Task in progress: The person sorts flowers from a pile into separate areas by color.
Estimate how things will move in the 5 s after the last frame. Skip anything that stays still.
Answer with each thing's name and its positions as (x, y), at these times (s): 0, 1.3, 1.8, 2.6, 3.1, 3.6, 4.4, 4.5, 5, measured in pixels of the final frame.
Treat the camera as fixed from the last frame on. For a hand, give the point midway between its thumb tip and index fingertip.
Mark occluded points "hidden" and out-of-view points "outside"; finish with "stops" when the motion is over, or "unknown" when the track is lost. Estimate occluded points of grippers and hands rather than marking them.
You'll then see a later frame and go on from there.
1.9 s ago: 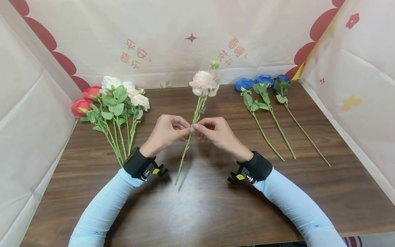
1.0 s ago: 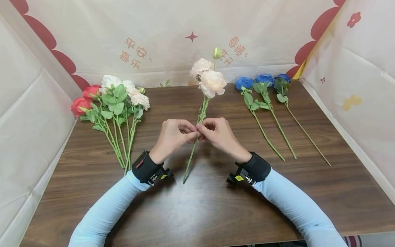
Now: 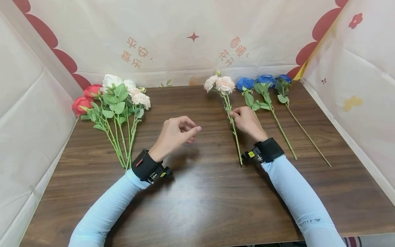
pale pink flower sprig with short stem: (229, 110) (236, 115) stops
left hand: (205, 130) (205, 131) (205, 131) (193, 124) (163, 115) (141, 123) (139, 125) stops
right hand: (237, 117) (243, 114) (243, 114) (221, 121) (208, 135) (205, 140) stops

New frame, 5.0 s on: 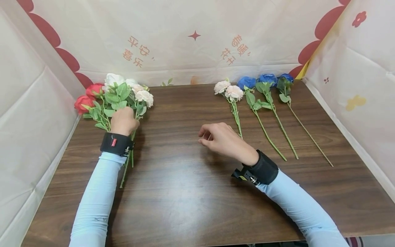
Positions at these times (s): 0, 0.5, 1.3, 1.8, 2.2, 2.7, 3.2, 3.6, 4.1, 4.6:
pale pink flower sprig with long stem: (137, 123) (144, 117) (172, 122) (189, 126) (199, 128) (201, 130) (205, 128) (215, 128) (223, 128) (225, 127)
left hand: (139, 123) (148, 120) (180, 121) (196, 130) (205, 133) (209, 134) (206, 128) (202, 125) (198, 123) (199, 125)
right hand: (205, 139) (207, 137) (207, 131) (204, 127) (204, 129) (205, 127) (208, 125) (220, 124) (228, 121) (231, 120)

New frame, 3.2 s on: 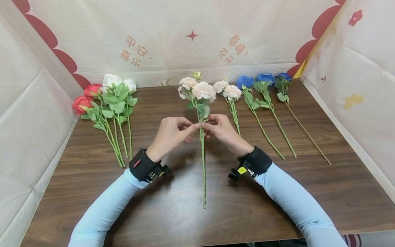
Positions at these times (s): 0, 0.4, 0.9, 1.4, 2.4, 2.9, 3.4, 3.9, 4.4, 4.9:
pale pink flower sprig with long stem: (202, 127) (212, 127) (220, 127) (222, 127) (222, 117) stops
left hand: (204, 128) (200, 125) (196, 123) (197, 125) (197, 126) (197, 126) (194, 125) (168, 116) (140, 119) (134, 121)
right hand: (207, 125) (218, 123) (226, 120) (229, 119) (234, 114) (240, 106) (215, 121) (205, 134) (203, 138) (203, 138)

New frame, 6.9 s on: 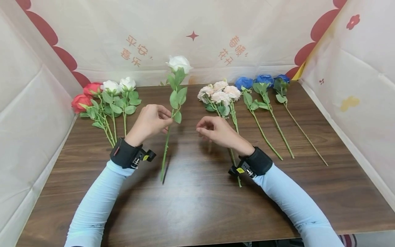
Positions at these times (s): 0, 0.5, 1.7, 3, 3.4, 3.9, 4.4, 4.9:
white rose: (172, 115) (192, 120) (199, 120) (191, 114) stops
left hand: (178, 119) (196, 126) (204, 129) (185, 108) (182, 108) (185, 112) (190, 115) (159, 105)
right hand: (204, 130) (201, 127) (204, 126) (198, 117) (196, 117) (201, 117) (200, 120) (201, 121)

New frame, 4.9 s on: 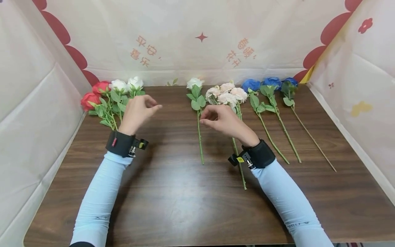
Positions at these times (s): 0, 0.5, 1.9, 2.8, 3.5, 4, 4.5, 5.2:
white rose: (134, 95) (132, 111) (156, 104) (194, 114) (197, 116) (198, 115) (199, 117) (181, 113)
left hand: (165, 106) (138, 119) (165, 113) (203, 127) (207, 129) (206, 129) (187, 116) (174, 108)
right hand: (207, 122) (206, 123) (207, 122) (202, 118) (203, 118) (204, 117) (204, 118) (190, 114)

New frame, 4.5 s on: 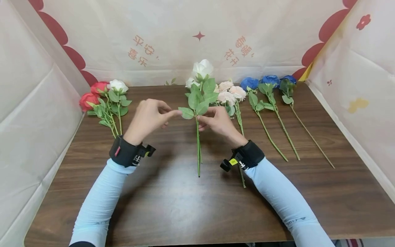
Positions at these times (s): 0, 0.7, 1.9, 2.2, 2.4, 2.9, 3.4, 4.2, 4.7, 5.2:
white rose: (197, 116) (179, 112) stops
left hand: (185, 115) (172, 107) (173, 108) (173, 109) (174, 110) (182, 115) (183, 116) (126, 116) (127, 119) (128, 119)
right hand: (202, 117) (188, 113) (190, 112) (193, 113) (192, 115) (198, 118) (204, 122) stops

